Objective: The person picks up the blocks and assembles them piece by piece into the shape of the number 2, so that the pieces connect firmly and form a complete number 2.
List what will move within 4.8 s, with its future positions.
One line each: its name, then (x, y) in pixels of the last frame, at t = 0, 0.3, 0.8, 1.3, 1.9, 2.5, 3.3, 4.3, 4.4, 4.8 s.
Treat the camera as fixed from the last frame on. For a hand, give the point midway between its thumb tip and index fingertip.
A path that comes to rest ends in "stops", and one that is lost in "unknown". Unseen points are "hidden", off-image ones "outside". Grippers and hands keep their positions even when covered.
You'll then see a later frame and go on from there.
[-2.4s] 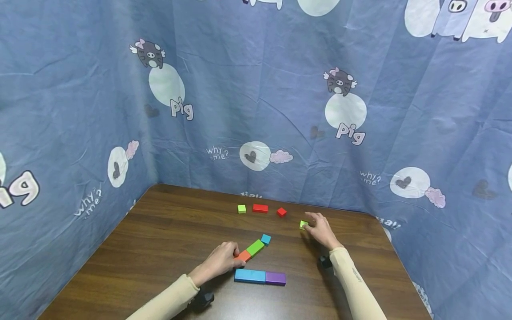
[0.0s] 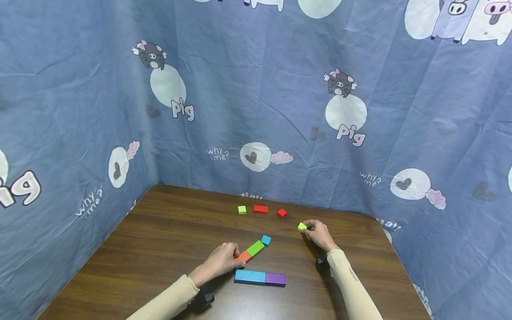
small lime green block: (302, 227) (298, 227) (292, 228) (285, 229) (278, 230) (272, 230) stops
right hand: (295, 226) (292, 226) (287, 228) (279, 228) (272, 229) (267, 228) stops

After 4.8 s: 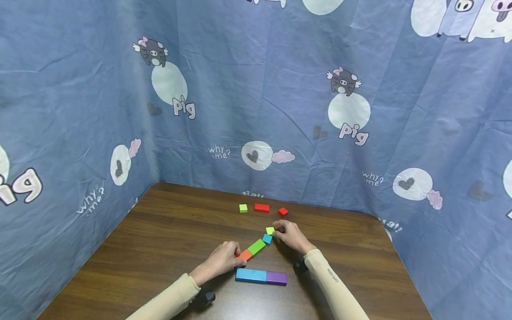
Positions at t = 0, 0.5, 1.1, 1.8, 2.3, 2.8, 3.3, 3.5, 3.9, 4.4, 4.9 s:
right hand: (265, 228) (269, 225) (280, 217) (282, 211) (281, 211) stops

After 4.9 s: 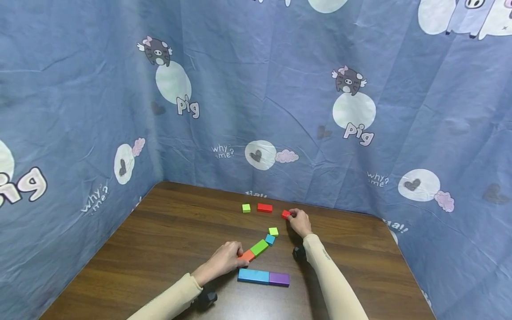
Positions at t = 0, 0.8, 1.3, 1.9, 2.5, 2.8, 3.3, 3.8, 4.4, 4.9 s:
small red block: (286, 214) (285, 216) (284, 216) (283, 217) (279, 217) (277, 218) (274, 220) (272, 221) stops
right hand: (281, 213) (281, 214) (280, 213) (279, 214) (275, 216) (272, 216) (269, 218) stops

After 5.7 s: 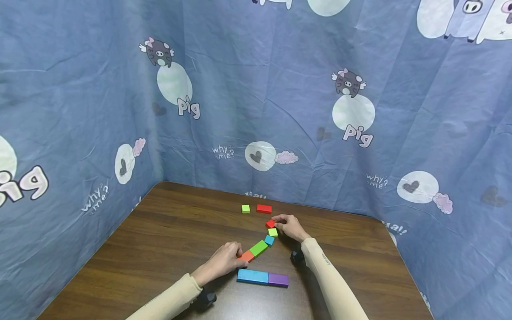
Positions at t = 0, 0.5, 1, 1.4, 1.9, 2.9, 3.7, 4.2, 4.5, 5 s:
left hand: (237, 259) (237, 259) (237, 259) (237, 259) (237, 258) (237, 224) (248, 212) (252, 205) stops

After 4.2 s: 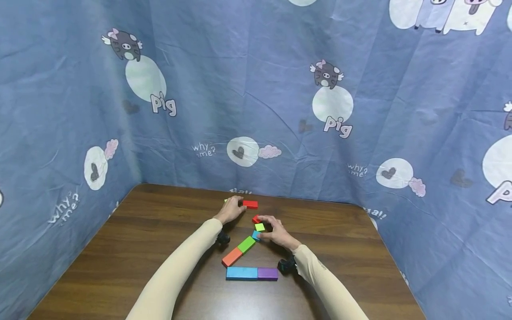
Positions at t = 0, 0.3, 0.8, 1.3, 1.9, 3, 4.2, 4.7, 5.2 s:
long red block: (250, 204) (251, 204) (251, 205) (247, 208) (244, 213) stops
left hand: (238, 202) (239, 201) (239, 202) (236, 205) (233, 211) (234, 213) (230, 202) (225, 198) (223, 199)

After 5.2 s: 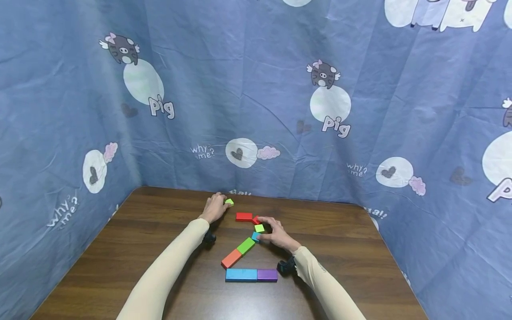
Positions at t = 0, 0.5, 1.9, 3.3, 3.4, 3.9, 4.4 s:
small lime green block: (229, 202) (230, 202) (227, 210) (231, 215) stops
left hand: (222, 201) (223, 201) (221, 208) (224, 213) stops

